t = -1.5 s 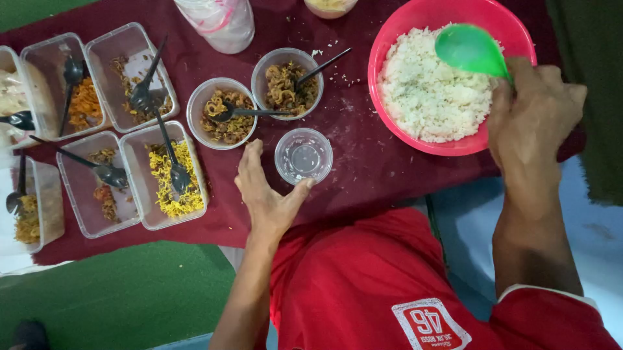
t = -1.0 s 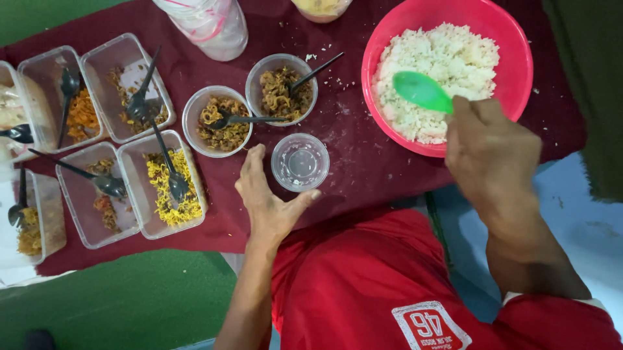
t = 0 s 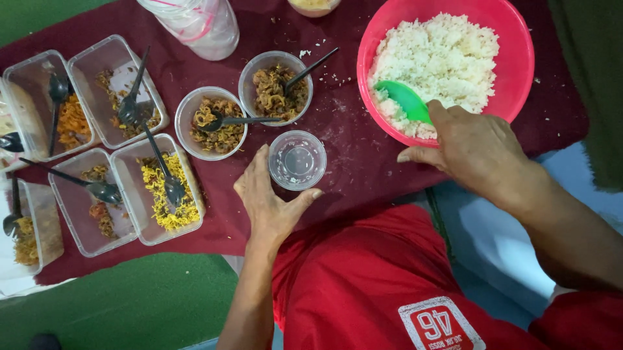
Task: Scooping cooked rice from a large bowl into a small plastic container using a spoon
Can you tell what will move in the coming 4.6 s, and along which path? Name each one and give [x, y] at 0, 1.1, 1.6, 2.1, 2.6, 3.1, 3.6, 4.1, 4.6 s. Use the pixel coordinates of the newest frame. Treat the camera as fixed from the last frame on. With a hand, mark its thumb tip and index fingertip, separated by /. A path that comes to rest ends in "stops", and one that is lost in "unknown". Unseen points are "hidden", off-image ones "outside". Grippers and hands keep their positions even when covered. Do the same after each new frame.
green plastic rice spoon: [409, 102] [419, 100] [418, 100] [427, 89] [410, 111] [353, 149] [361, 148] [424, 70] [405, 78]
small clear round plastic cup: [297, 159] [304, 159] [318, 155] [339, 153] stops
left hand: [320, 192]/[265, 148] [327, 190]/[272, 149] [338, 182]/[286, 142] [358, 179]/[308, 137] [361, 183]/[308, 139] [361, 186]/[308, 141] [359, 186]/[312, 142] [356, 181]/[310, 142] [354, 180]/[310, 142]
right hand: [403, 161]/[436, 119] [446, 112]/[462, 120] [446, 111]/[464, 123] [460, 98]/[462, 129] [443, 123]/[450, 153] [380, 166]/[382, 146] [384, 168]/[390, 154] [442, 98]/[455, 77] [427, 99]/[431, 78]

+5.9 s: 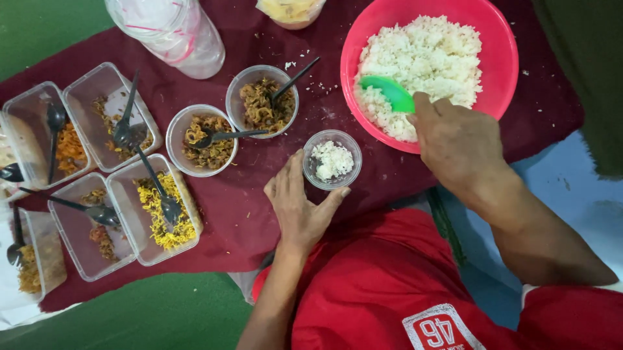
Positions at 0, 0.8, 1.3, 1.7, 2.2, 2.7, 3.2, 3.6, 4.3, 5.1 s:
green plastic rice spoon: [393, 94] [396, 92] [405, 93] [424, 88] [389, 123] [348, 147] [352, 148] [402, 106] [391, 80] [397, 78]
right hand: [419, 119]/[423, 117] [414, 115]/[427, 103] [437, 107]/[431, 96] [458, 105]/[454, 92] [426, 142]/[424, 117] [378, 168]/[378, 151] [382, 164]/[381, 153] [429, 129]/[438, 112] [434, 106]/[413, 83] [415, 98]/[433, 99]

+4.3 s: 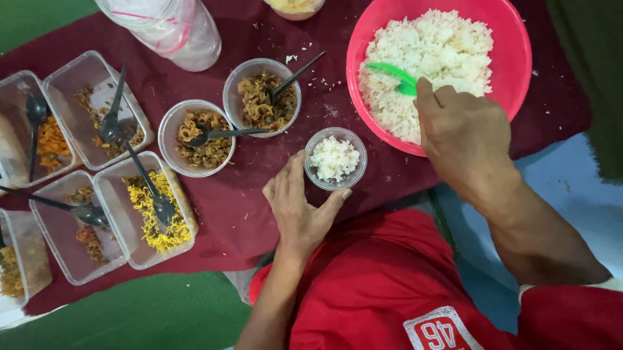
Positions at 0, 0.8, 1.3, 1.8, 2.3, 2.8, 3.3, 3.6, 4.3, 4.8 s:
green plastic rice spoon: [399, 78] [404, 75] [411, 79] [429, 76] [428, 85] [387, 128] [355, 143] [349, 148] [358, 152] [364, 154]
right hand: [444, 107]/[423, 82] [422, 97]/[440, 98] [439, 93]/[434, 103] [460, 95]/[451, 88] [457, 103]/[450, 99] [419, 147]/[408, 132] [376, 164]/[383, 145] [380, 166]/[376, 146] [387, 171]/[384, 154] [398, 174]/[392, 154]

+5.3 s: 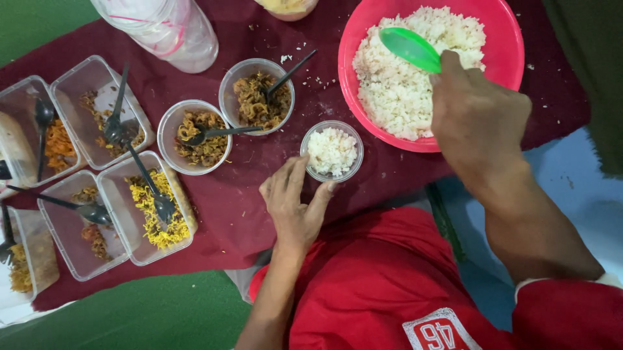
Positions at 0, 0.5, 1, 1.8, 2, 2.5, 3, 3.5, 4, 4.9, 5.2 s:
green plastic rice spoon: [415, 51] [390, 62] [393, 65] [403, 74] [408, 75] [413, 79] [371, 129] [344, 144] [346, 149] [354, 151] [417, 96]
left hand: [332, 181]/[307, 158] [331, 181]/[299, 156] [330, 181]/[299, 154] [331, 181]/[300, 155] [332, 180]/[299, 155] [332, 181]/[299, 154] [331, 181]/[299, 156] [328, 181]/[287, 153] [330, 181]/[294, 152] [332, 181]/[301, 153] [328, 179]/[300, 155]
right hand: [436, 74]/[452, 52] [409, 84]/[421, 81] [412, 89]/[429, 92] [436, 91]/[429, 100] [441, 93]/[436, 104] [452, 100]/[447, 87] [404, 152]/[400, 130] [369, 171]/[373, 153] [381, 177]/[378, 158] [387, 177]/[388, 160] [448, 123]/[452, 107]

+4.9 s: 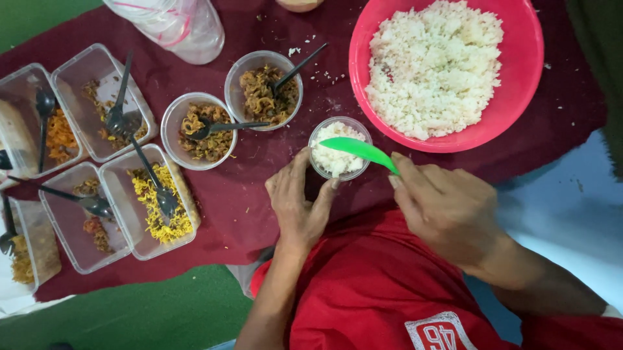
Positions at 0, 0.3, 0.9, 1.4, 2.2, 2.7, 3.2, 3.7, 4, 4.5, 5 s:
green plastic rice spoon: [362, 150] [430, 94] [405, 95] [412, 94] [421, 101] [423, 103] [429, 94] [428, 89] [429, 81] [368, 120] [345, 149]
right hand: [396, 177]/[397, 160] [461, 123]/[466, 107] [452, 119]/[449, 128] [449, 109]/[459, 113] [458, 114]/[465, 119] [460, 107]/[446, 94] [468, 96]/[450, 83] [466, 89]/[452, 79] [470, 85]/[453, 71] [399, 132]/[389, 98] [385, 172]/[366, 147]

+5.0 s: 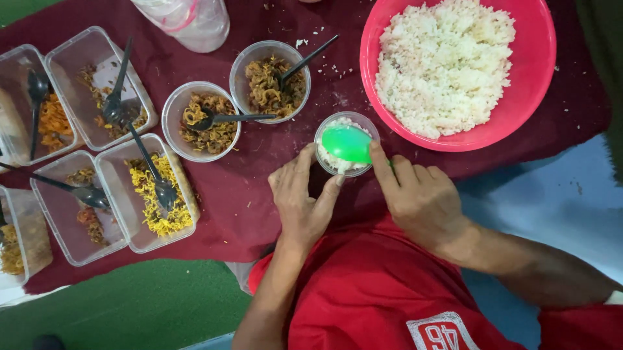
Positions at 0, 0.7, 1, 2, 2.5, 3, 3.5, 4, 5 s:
green plastic rice spoon: [352, 146] [359, 146] [360, 150] [355, 138] [440, 89] [410, 67] [403, 65] [422, 65] [411, 83]
right hand: [392, 169]/[374, 144] [388, 167]/[383, 145] [391, 173]/[385, 151] [386, 157]/[377, 134] [470, 114]/[477, 91] [436, 91]/[441, 52] [423, 106]/[431, 61] [444, 90]/[462, 70] [429, 111]/[448, 100]

